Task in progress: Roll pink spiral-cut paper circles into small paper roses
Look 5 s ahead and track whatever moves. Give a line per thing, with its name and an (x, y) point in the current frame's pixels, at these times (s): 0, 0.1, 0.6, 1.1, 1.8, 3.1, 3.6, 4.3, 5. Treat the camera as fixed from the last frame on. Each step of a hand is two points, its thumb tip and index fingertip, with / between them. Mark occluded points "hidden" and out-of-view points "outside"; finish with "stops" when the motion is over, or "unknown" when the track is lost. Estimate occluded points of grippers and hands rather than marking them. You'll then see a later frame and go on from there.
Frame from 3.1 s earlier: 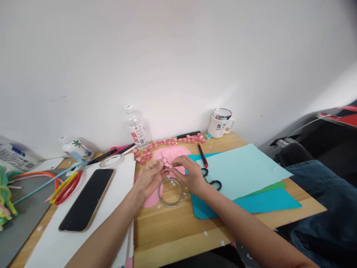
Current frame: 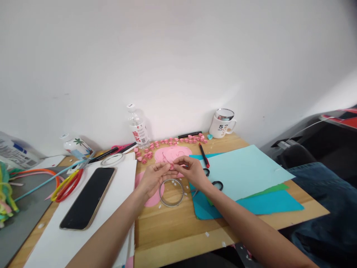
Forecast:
small pink paper rose: (172, 167) (172, 166) (169, 167) (170, 167) (169, 166) (170, 166) (170, 165) (186, 138) (187, 137)
left hand: (171, 167)/(172, 167) (172, 168)/(173, 166) (170, 165)/(171, 164) (172, 166)/(174, 166) (173, 167)/(173, 163) (170, 164)/(171, 167) (169, 163)/(171, 166) (165, 163)/(166, 160) (165, 166)/(167, 160)
right hand: (174, 166)/(174, 166) (173, 166)/(174, 166) (174, 170)/(171, 168) (174, 169)/(172, 168) (172, 170)/(171, 166) (173, 170)/(171, 167) (174, 168)/(172, 168) (185, 135)/(186, 136) (187, 134)/(187, 136)

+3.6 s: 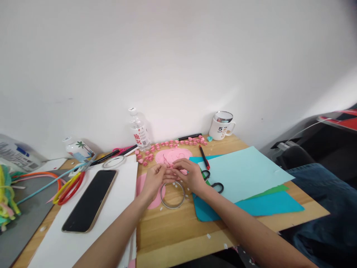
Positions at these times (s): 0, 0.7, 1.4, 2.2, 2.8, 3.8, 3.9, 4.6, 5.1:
small pink paper rose: (171, 167) (186, 140) (187, 139) hidden hidden hidden hidden hidden hidden
pink spiral-cut paper circle: hidden (177, 157) (177, 157) (177, 157) (178, 156) (190, 172) (185, 189) (177, 169) (177, 168)
left hand: (170, 165)/(172, 168) (166, 164)/(167, 162) (166, 168)/(168, 162) (166, 168)/(167, 163) (167, 164)/(167, 165) (163, 159)/(179, 163) (164, 160)/(178, 162) (169, 168)/(170, 156) (169, 167)/(167, 162)
right hand: (175, 170)/(173, 169) (186, 137)/(187, 138) (187, 136)/(188, 138) (184, 157)/(181, 151) (185, 152)/(185, 148) (195, 166)/(186, 163) (191, 183)/(182, 180) (185, 166)/(180, 162) (181, 163)/(177, 153)

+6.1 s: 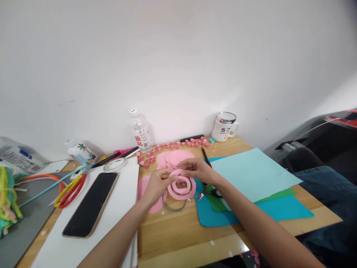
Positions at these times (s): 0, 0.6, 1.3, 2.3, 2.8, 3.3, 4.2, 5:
pink spiral-cut paper circle: (181, 185) (177, 185) (175, 180) stops

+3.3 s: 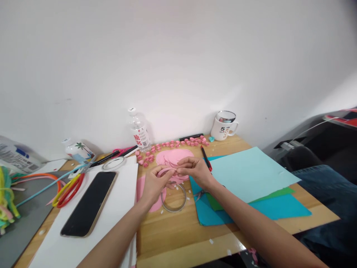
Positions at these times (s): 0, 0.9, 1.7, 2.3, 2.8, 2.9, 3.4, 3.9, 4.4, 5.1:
pink spiral-cut paper circle: (175, 178) (175, 178) (175, 178) (175, 179) (175, 181) (174, 181) (174, 181) (174, 181) (176, 186) (179, 196)
left hand: (176, 170)/(174, 171) (176, 170)/(174, 170) (175, 171)/(174, 171) (176, 170)/(175, 173) (177, 171)/(178, 171) (176, 171)/(178, 171) (174, 170)/(176, 168) (174, 170)/(176, 169) (178, 173)/(181, 178) (183, 179)/(180, 189)
right hand: (179, 172)/(179, 165) (179, 171)/(177, 163) (180, 171)/(177, 163) (179, 171)/(178, 163) (179, 171)/(181, 167) (179, 171)/(180, 167) (180, 169)/(179, 162) (181, 169)/(180, 160) (179, 179)/(180, 167) (178, 193)/(181, 177)

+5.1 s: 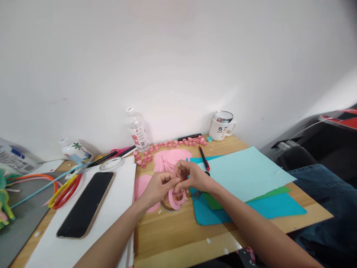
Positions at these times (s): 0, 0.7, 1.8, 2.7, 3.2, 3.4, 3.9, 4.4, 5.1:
pink spiral-cut paper circle: (177, 196) (178, 184) (175, 179) (173, 178) (174, 177) (174, 180) (174, 178) stops
left hand: (180, 180)/(178, 190) (172, 173)/(173, 167) (175, 172)/(176, 177) (172, 170)/(174, 176) (172, 170)/(174, 172) (172, 170)/(173, 176) (171, 169)/(173, 173) stops
right hand: (176, 193)/(178, 177) (174, 174)/(175, 170) (178, 171)/(177, 167) (178, 170)/(178, 167) (179, 168)/(179, 164) (179, 167)/(181, 164) (181, 165)/(180, 161) (181, 165)/(182, 163) (182, 164)/(183, 162)

